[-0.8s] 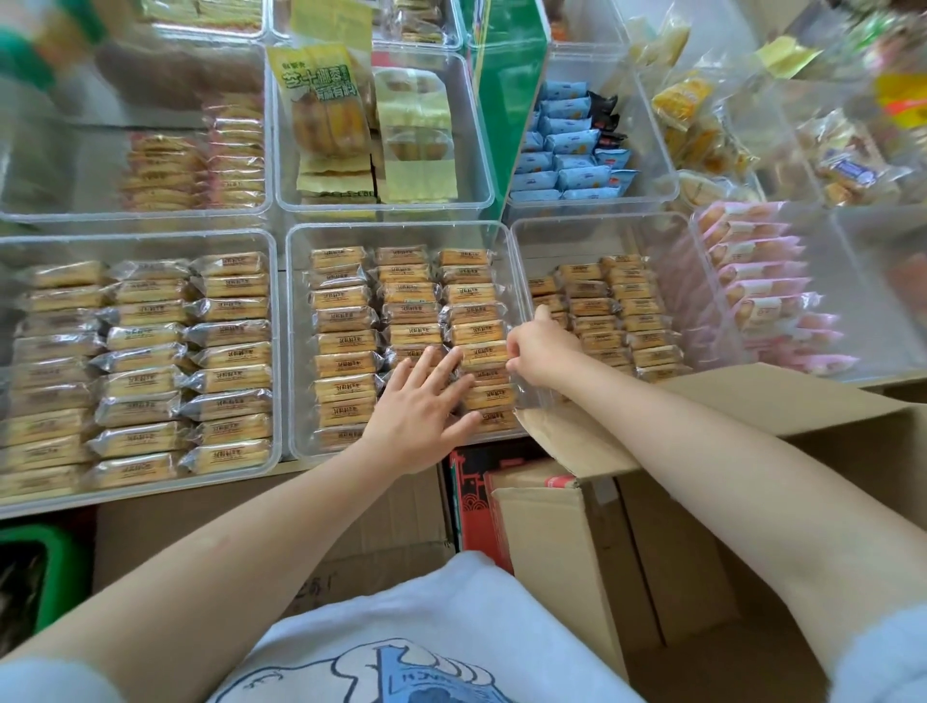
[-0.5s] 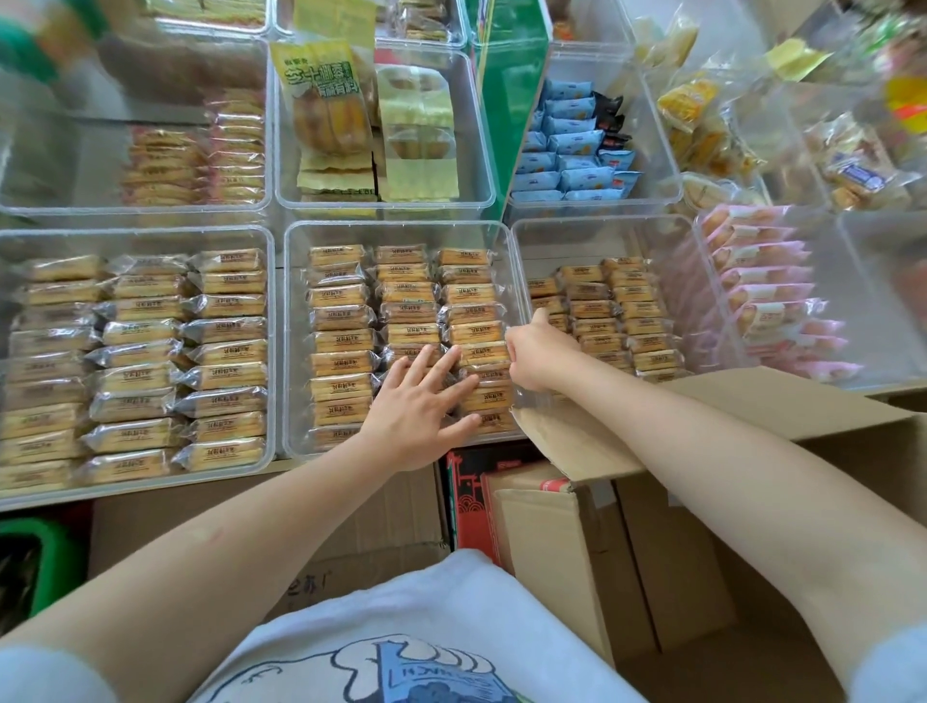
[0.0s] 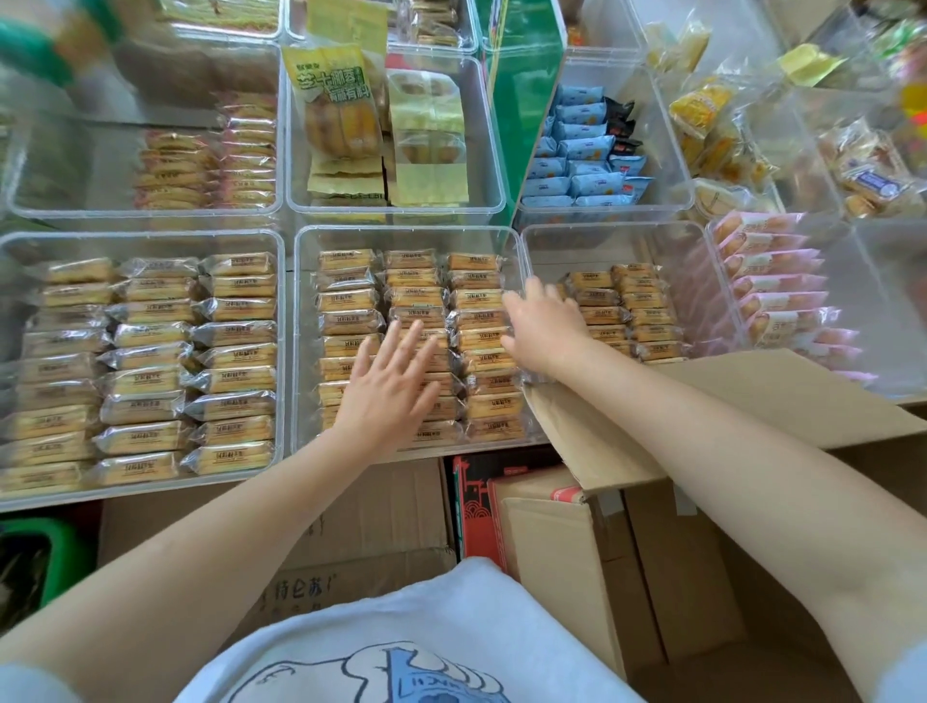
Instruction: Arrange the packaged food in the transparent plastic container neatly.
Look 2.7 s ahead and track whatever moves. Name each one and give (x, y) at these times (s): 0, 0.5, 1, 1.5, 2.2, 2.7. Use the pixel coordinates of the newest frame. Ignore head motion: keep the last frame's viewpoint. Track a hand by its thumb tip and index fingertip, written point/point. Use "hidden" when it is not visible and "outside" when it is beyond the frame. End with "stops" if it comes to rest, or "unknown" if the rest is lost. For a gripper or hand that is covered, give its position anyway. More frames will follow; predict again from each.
left hand: (442, 378)/(435, 331) (431, 377)/(428, 333) (443, 364)/(441, 325) (442, 344)/(433, 299) (374, 407)/(376, 360) (372, 405)/(379, 350)
right hand: (505, 333)/(510, 309) (471, 364)/(468, 319) (460, 315)/(471, 317) (458, 300)/(459, 293) (402, 378)/(421, 358) (410, 398)/(418, 377)

